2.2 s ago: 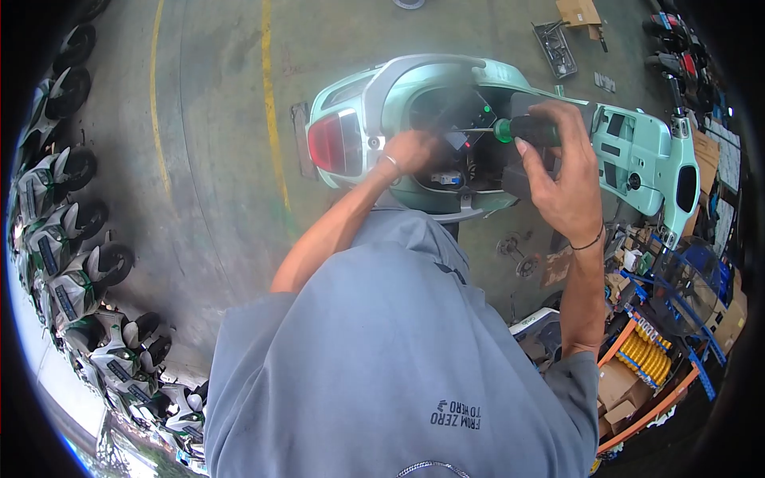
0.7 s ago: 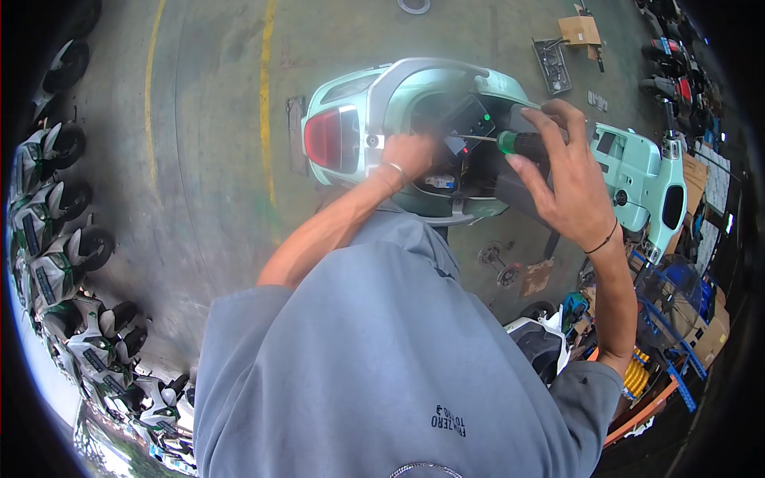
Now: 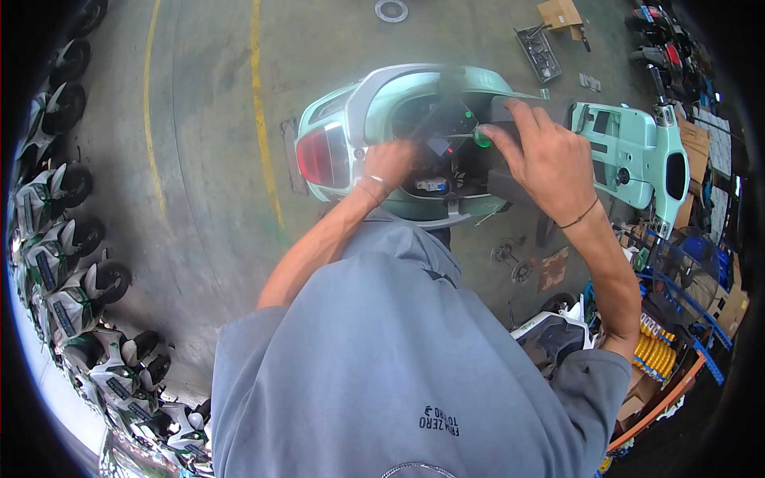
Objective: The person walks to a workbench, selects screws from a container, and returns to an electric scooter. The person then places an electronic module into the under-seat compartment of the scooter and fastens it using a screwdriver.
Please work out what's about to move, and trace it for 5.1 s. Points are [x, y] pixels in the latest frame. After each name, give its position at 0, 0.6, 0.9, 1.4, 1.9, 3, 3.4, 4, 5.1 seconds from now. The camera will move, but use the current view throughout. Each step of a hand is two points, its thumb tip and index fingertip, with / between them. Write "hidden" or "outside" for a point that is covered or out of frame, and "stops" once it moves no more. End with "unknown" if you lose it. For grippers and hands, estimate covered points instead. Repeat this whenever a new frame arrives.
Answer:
green and black screwdriver: [485, 136] [474, 139] [468, 137] [468, 131] [474, 131] [468, 129] [453, 130] [460, 126] [450, 126]
right hand: [497, 144]/[510, 111] [482, 153]/[489, 111] [477, 151]/[485, 113] [486, 150]/[486, 108] [496, 136]/[496, 97] [491, 130]/[492, 101] [464, 143]/[469, 103] [475, 131]/[480, 98] [467, 128]/[460, 81]

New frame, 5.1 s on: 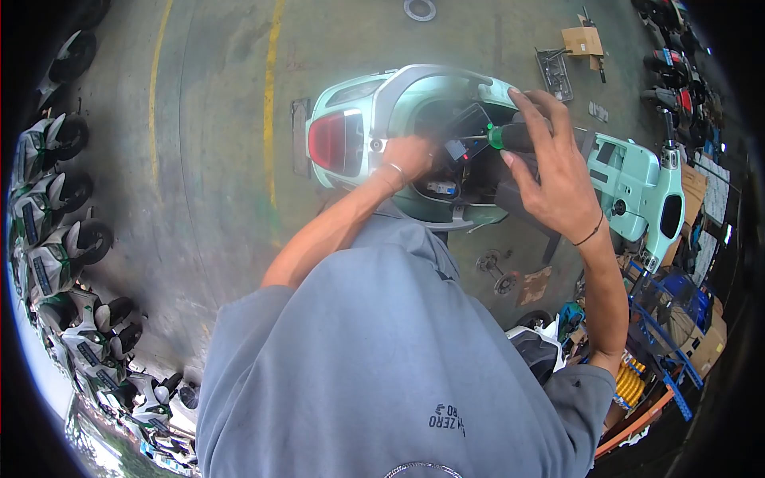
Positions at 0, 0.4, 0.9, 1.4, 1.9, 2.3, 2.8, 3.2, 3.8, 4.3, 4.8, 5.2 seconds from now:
green and black screwdriver: [500, 137] [499, 140] [509, 140] [555, 131] [551, 145] [563, 125] [569, 142] [561, 134] hidden hidden [569, 127] [564, 149]
left hand: [435, 151]/[420, 156] [436, 152]/[421, 157] [436, 151]/[420, 156] [456, 156]/[432, 136] [433, 153]/[437, 130] [444, 153]/[434, 129] [437, 152]/[433, 143] [438, 152]/[438, 143] [437, 152]/[433, 144] stops
right hand: [514, 143]/[518, 98] [522, 141]/[528, 100] [519, 144]/[539, 115] [534, 127]/[536, 128] [527, 132]/[535, 138] [541, 114]/[542, 105] [543, 113]/[553, 100] [534, 110]/[538, 96] [546, 121]/[543, 116] [558, 137]/[547, 129] [550, 107]/[548, 92] [555, 110]/[566, 101]

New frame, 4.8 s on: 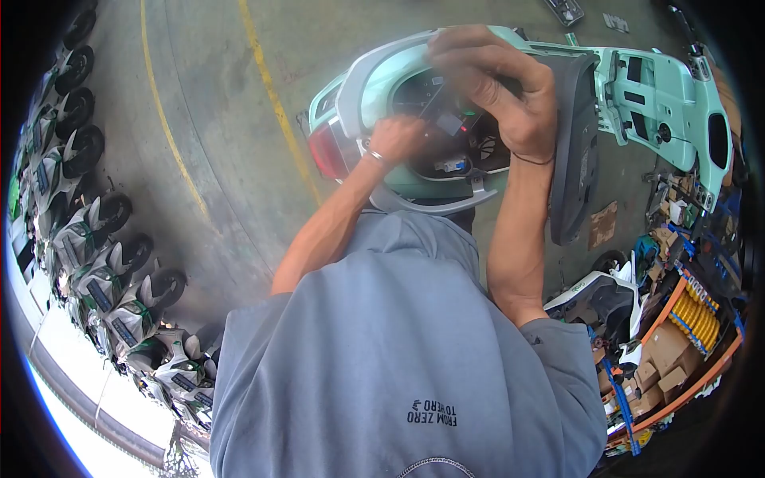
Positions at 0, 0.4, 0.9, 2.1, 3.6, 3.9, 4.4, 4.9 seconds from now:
green and black screwdriver: [504, 86] [517, 116] [505, 106] hidden hidden hidden hidden hidden
left hand: [429, 136]/[416, 132] [423, 136]/[418, 129] [426, 136]/[416, 131] [411, 139]/[430, 149] [415, 159]/[425, 160] [421, 154]/[426, 154] [423, 161]/[414, 160] [425, 160]/[422, 161]
right hand: [462, 71]/[451, 51] [485, 66]/[497, 45] [452, 87]/[444, 70] [432, 177]/[432, 162] [433, 184]/[431, 171] [448, 185]/[445, 170] [480, 171]/[479, 163] [468, 164]/[469, 157]

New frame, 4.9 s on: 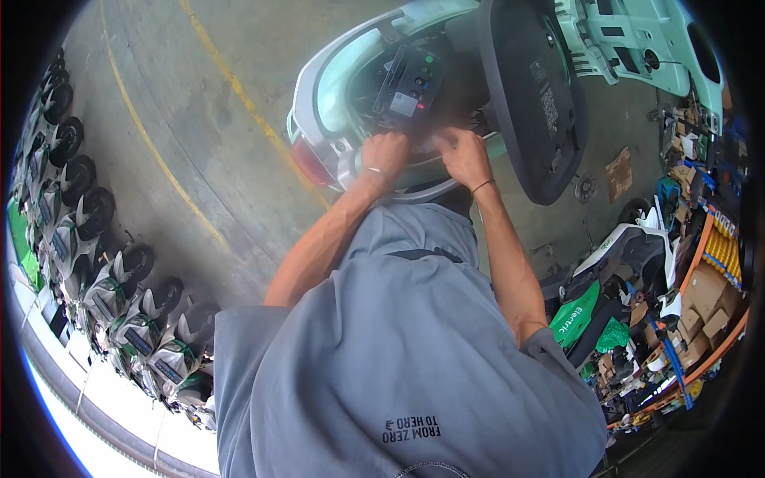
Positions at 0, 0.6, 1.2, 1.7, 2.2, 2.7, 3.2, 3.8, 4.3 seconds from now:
left hand: [397, 147]/[395, 149] [395, 158]/[392, 156] [401, 154]/[395, 152] [400, 154]/[396, 152] [406, 149]/[404, 144] [403, 144]/[401, 138] [396, 135]/[391, 130] [408, 137]/[403, 138] [413, 138]/[407, 141]
right hand: [436, 140]/[437, 133] [421, 142]/[420, 137] [420, 142]/[418, 141] [417, 142]/[417, 140] [417, 137]/[417, 134] [431, 106]/[432, 94] [419, 105]/[418, 95] [416, 114]/[415, 104] [421, 122]/[426, 114]

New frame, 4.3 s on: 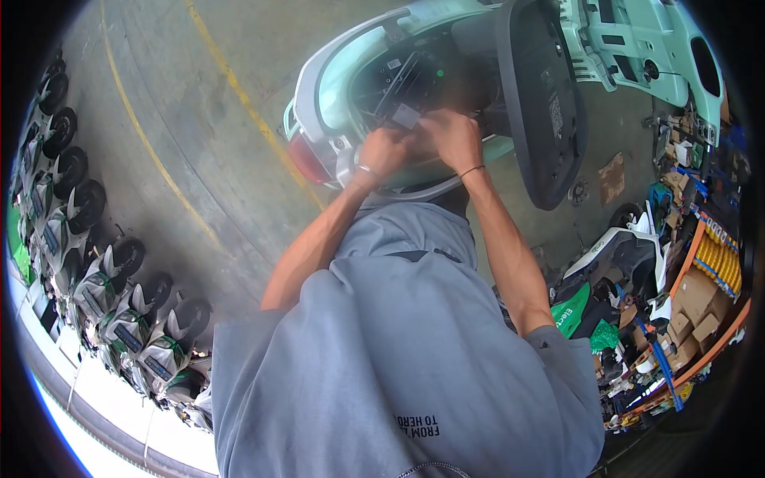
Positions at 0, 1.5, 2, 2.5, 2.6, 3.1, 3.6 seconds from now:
right hand: [423, 123]/[428, 115] [419, 141]/[415, 134] [421, 139]/[420, 133] [421, 139]/[421, 132] [420, 138]/[420, 132] [418, 126]/[422, 117] [421, 116]/[420, 109]

